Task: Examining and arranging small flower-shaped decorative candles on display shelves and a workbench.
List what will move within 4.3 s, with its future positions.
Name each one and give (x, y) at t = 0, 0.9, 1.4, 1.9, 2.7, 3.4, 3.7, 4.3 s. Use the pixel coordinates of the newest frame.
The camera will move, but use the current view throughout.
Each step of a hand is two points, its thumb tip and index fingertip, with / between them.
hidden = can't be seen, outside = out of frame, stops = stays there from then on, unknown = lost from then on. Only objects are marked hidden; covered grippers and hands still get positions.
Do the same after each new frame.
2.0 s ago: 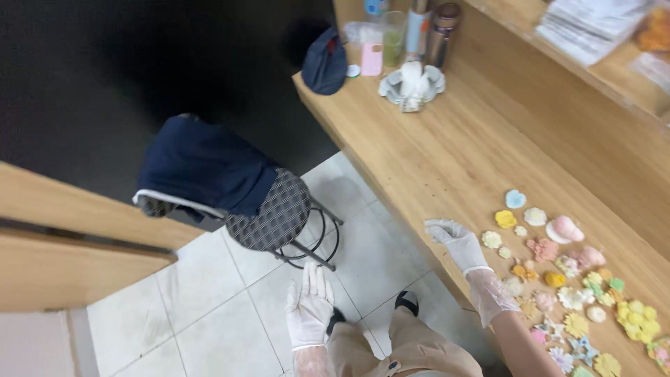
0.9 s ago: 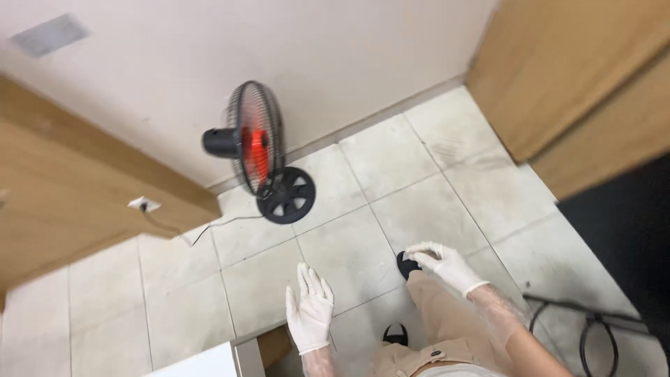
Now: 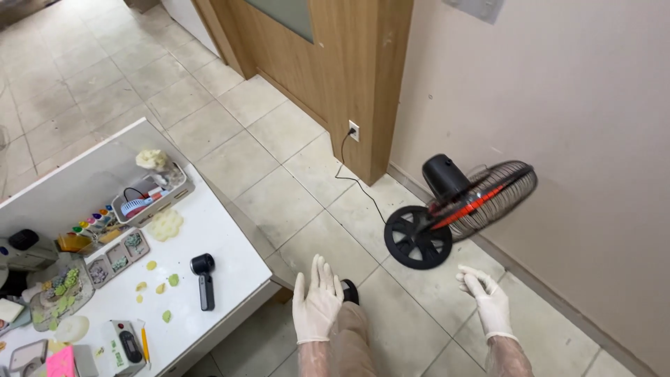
left hand: (301, 273)/(315, 256) (245, 166)/(253, 155) (220, 54)/(226, 46) (204, 93)/(207, 89) (136, 20)/(139, 16) outside outside outside
right hand: (470, 275)/(463, 268) (330, 124)/(326, 128) (289, 28)/(285, 30) (279, 29)/(277, 33) (196, 6)/(195, 9) outside outside outside

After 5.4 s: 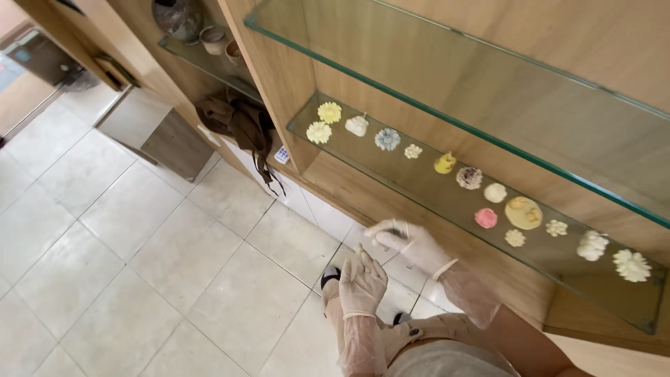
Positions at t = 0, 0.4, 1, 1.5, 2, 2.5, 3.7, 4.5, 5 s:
pale yellow daisy candle: (318, 132) (318, 132) (320, 125) (323, 130) (332, 133) (388, 231) outside outside outside
left hand: (345, 261)/(354, 246) (280, 181)/(295, 168) (301, 147)/(320, 145) (301, 157)/(320, 154) (308, 154)/(329, 156) (378, 198)/(405, 211) outside outside unknown
right hand: (379, 235)/(370, 232) (318, 140)/(322, 124) (315, 125)/(322, 120) (321, 129)/(326, 123) (332, 135)/(336, 131) (388, 234)/(392, 230) outside outside outside

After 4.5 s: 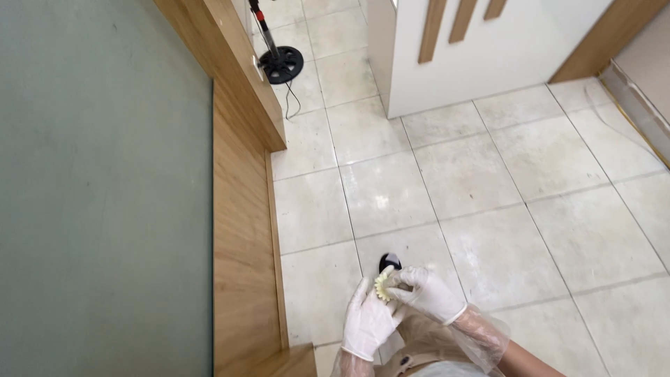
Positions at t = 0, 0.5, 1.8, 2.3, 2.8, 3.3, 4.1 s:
pale yellow daisy candle: (384, 285) (358, 138) outside outside outside outside outside
left hand: (364, 279)/(391, 267) (343, 134)/(363, 123) outside outside outside outside outside
right hand: (388, 292)/(388, 286) (362, 143)/(364, 141) outside outside outside outside outside

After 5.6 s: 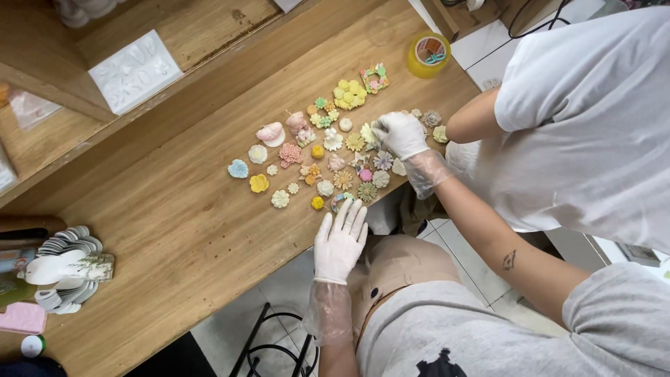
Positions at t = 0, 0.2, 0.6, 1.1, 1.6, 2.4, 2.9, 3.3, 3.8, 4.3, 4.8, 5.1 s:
pale yellow daisy candle: (371, 133) (367, 122) (365, 118) (366, 119) (366, 119) (366, 119) (366, 119) hidden hidden hidden hidden hidden
left hand: (327, 215)/(348, 200) (324, 204)/(345, 190) (292, 236)/(311, 219) (291, 213)/(312, 196) (291, 218)/(311, 201) (304, 294)/(308, 271) outside/(315, 371) outside outside outside outside outside
right hand: (373, 132)/(378, 129) (368, 118)/(373, 116) (365, 116)/(370, 113) (365, 94)/(374, 95) (346, 199)/(347, 196) (329, 168)/(330, 169) (286, 259)/(288, 256) outside outside outside outside outside

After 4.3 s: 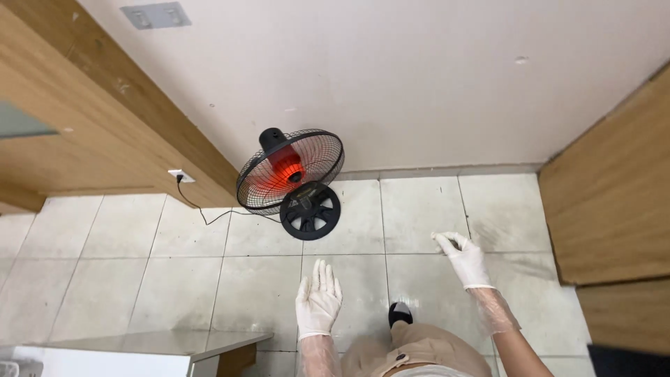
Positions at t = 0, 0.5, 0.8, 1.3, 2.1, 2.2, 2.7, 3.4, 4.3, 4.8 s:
left hand: (304, 279)/(317, 262) (228, 260)/(238, 243) (152, 253)/(165, 237) (90, 290)/(97, 275) outside outside outside outside outside outside
right hand: (437, 239)/(435, 240) (317, 179)/(315, 179) (193, 170)/(193, 170) (95, 189)/(98, 191) outside outside outside outside outside outside

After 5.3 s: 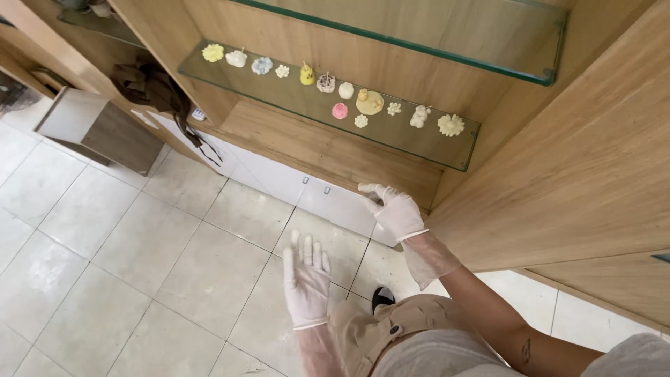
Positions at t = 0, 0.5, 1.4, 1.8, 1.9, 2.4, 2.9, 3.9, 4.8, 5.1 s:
pink rose candle: (339, 110) (339, 110) (345, 109) (337, 114) (332, 116) (319, 127) (349, 163) outside outside outside
left hand: (285, 254)/(293, 234) (318, 140)/(321, 127) (333, 116)/(338, 99) (323, 121)/(331, 106) (317, 121)/(326, 107) (302, 126)/(317, 119) (337, 154)/(357, 156) outside outside outside
right hand: (362, 204)/(362, 192) (336, 151)/(344, 122) (334, 113)/(354, 100) (322, 116)/(345, 106) (318, 118)/(340, 108) (306, 126)/(326, 116) (333, 163)/(358, 144) outside outside outside

